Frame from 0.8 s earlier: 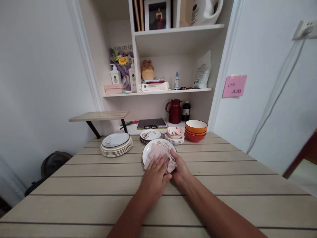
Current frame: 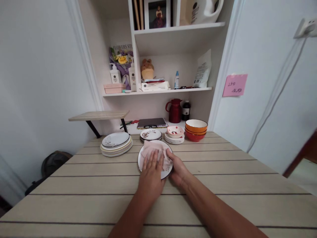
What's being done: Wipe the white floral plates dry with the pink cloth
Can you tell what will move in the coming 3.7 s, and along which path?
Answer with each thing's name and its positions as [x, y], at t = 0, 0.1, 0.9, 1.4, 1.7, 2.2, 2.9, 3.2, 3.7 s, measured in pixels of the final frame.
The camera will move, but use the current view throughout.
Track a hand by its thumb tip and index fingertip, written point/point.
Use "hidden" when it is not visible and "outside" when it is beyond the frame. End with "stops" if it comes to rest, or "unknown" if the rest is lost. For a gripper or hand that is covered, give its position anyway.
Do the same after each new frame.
pink cloth: [155, 155] [149, 154] [160, 157] [148, 156] [159, 160] [148, 157] [160, 159] [149, 157] [164, 164]
white floral plate: [156, 159] [157, 160] [157, 157] [157, 160] [160, 157] [158, 160] [156, 159] [157, 161] [165, 154]
left hand: [162, 175]/[164, 155] [159, 175]/[159, 154] [167, 181]/[170, 159] [155, 177]/[156, 155] [165, 179]/[167, 160] [159, 177]/[159, 155] [167, 183]/[170, 160] [159, 177]/[160, 155] [174, 193]/[176, 165]

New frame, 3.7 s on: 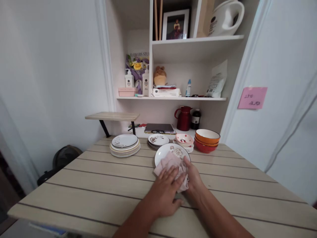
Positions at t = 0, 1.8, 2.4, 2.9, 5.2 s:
pink cloth: [171, 171] hidden [160, 168] [162, 167] [160, 172]
white floral plate: [172, 161] [174, 154] [163, 145] [161, 141] [157, 138]
right hand: [179, 158]/[168, 159] [178, 151]/[178, 151] [168, 141]/[168, 141] [168, 138]/[166, 139] [165, 151]/[164, 143]

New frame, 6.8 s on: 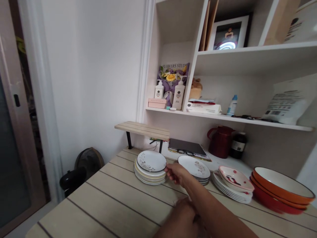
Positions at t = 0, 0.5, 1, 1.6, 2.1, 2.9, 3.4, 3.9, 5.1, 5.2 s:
pink cloth: hidden hidden [203, 224] [202, 229] [201, 233] [200, 237] outside outside [221, 234] [222, 233]
white floral plate: [152, 161] [152, 161] [152, 161] [151, 161] [154, 164] [155, 165] [157, 165] [160, 165] [230, 202] [228, 202]
right hand: [166, 163]/[166, 171] [163, 165]/[163, 168] [174, 168]/[176, 171] [159, 179]/[157, 168] [162, 179]/[161, 177] [165, 168]/[165, 167] [164, 164]/[165, 168] [168, 166]/[169, 167] [251, 214]/[239, 200] [251, 215]/[238, 200]

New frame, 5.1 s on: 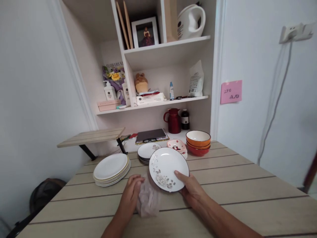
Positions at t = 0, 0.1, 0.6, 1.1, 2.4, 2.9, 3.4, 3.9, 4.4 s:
pink cloth: [148, 198] [147, 198] [144, 217] [144, 217] [144, 217] [144, 217] [146, 207] stops
white floral plate: [169, 169] [168, 170] [161, 180] [160, 184] [153, 190] [174, 171] [174, 174] stops
left hand: [140, 183]/[145, 182] [138, 181]/[144, 180] [145, 187]/[149, 185] [145, 189]/[147, 200] [140, 188]/[143, 198] [132, 187]/[134, 178] [140, 198]/[138, 193] [142, 195]/[140, 186] [136, 193]/[138, 189]
right hand: [175, 172]/[176, 164] [174, 172]/[175, 165] [170, 181]/[168, 169] [170, 188]/[164, 175] [165, 192]/[159, 180] [180, 173]/[179, 170] [181, 173]/[180, 172] [180, 176]/[180, 171] [179, 180]/[179, 172]

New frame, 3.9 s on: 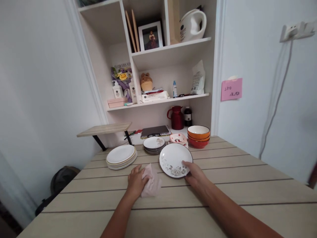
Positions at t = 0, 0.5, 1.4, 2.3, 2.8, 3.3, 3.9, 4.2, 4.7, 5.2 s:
pink cloth: [151, 180] [151, 180] [154, 202] [171, 173] [171, 167] [167, 166] [164, 164] [163, 163] [171, 172] [155, 160]
white floral plate: [176, 161] [175, 160] [173, 161] [165, 167] [162, 173] [163, 172] [161, 176] [163, 172] stops
left hand: [148, 176]/[146, 169] [143, 174]/[144, 171] [148, 192]/[156, 190] [160, 182]/[167, 175] [167, 170]/[174, 165] [158, 173]/[165, 166] [158, 170]/[162, 159] [157, 170]/[160, 161] [167, 178]/[177, 168] [150, 166]/[154, 157]
right hand: [181, 162]/[181, 158] [180, 165]/[180, 159] [179, 165]/[180, 158] [177, 159]/[170, 161] [173, 158]/[164, 162] [174, 158]/[164, 163] [171, 160]/[162, 164] [174, 158]/[164, 162] stops

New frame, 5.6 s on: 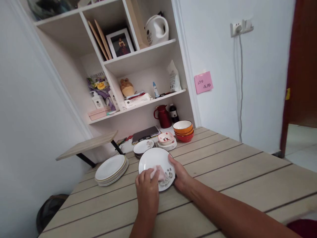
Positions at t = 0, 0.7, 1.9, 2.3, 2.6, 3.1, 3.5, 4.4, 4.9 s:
pink cloth: [158, 174] [148, 172] [151, 170] [159, 174] [160, 175] [163, 175] [148, 169] [151, 170] [161, 175]
white floral plate: [157, 169] [158, 168] [156, 176] [155, 177] [156, 174] [158, 173] [154, 186] [158, 174] [157, 179]
left hand: [154, 180]/[160, 169] [146, 178]/[149, 169] [149, 178]/[152, 166] [158, 181]/[162, 167] [156, 181]/[160, 168] [163, 183]/[167, 177] [149, 175]/[152, 168] [151, 178]/[154, 169] [160, 183]/[165, 172]
right hand: [167, 156]/[159, 160] [168, 156]/[163, 159] [164, 160]/[156, 164] [163, 160]/[155, 166] [165, 158]/[157, 163] [166, 157]/[159, 163] [159, 164]/[153, 170] [166, 159]/[159, 163] [163, 161]/[157, 167]

